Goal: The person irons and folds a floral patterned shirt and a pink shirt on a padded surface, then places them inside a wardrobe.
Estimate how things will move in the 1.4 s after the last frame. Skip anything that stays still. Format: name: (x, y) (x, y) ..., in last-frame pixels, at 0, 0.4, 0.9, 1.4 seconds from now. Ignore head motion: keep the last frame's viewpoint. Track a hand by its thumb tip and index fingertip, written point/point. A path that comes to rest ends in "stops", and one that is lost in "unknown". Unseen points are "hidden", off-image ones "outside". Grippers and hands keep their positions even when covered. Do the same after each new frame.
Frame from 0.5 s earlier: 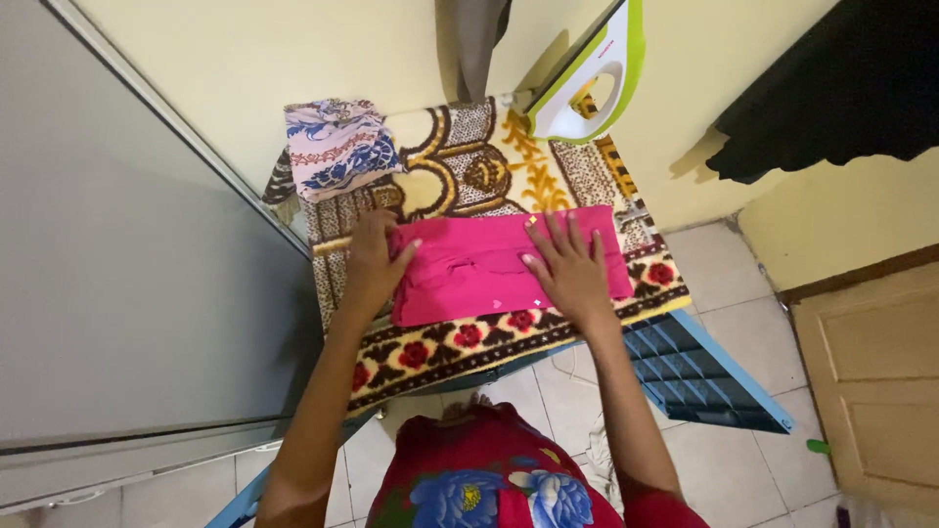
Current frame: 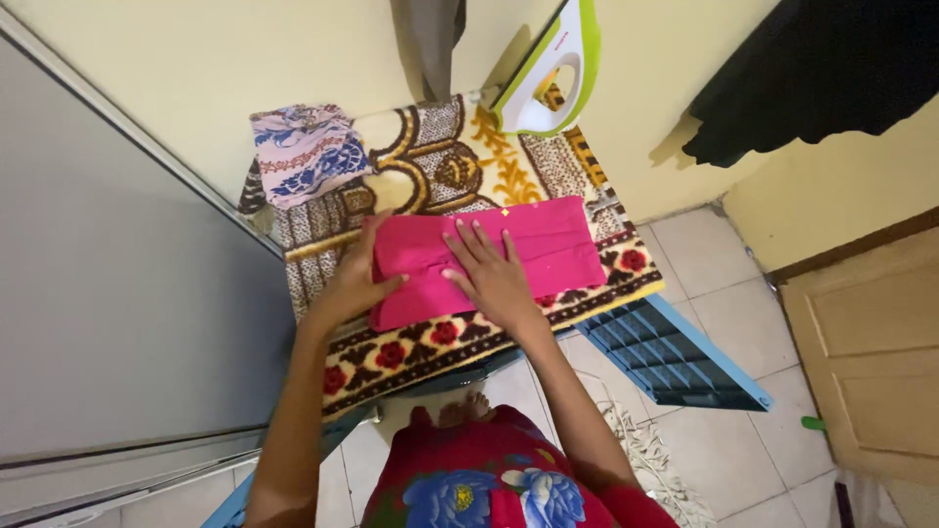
pink shirt: (487, 261) (551, 249) (554, 245) (547, 259)
left hand: (412, 271)/(375, 201) (552, 232)/(527, 155) (537, 261)/(540, 210) (531, 267)/(526, 211)
right hand: (445, 274)/(450, 227) (585, 236)/(540, 208) (593, 226)/(572, 208) (612, 242)/(632, 218)

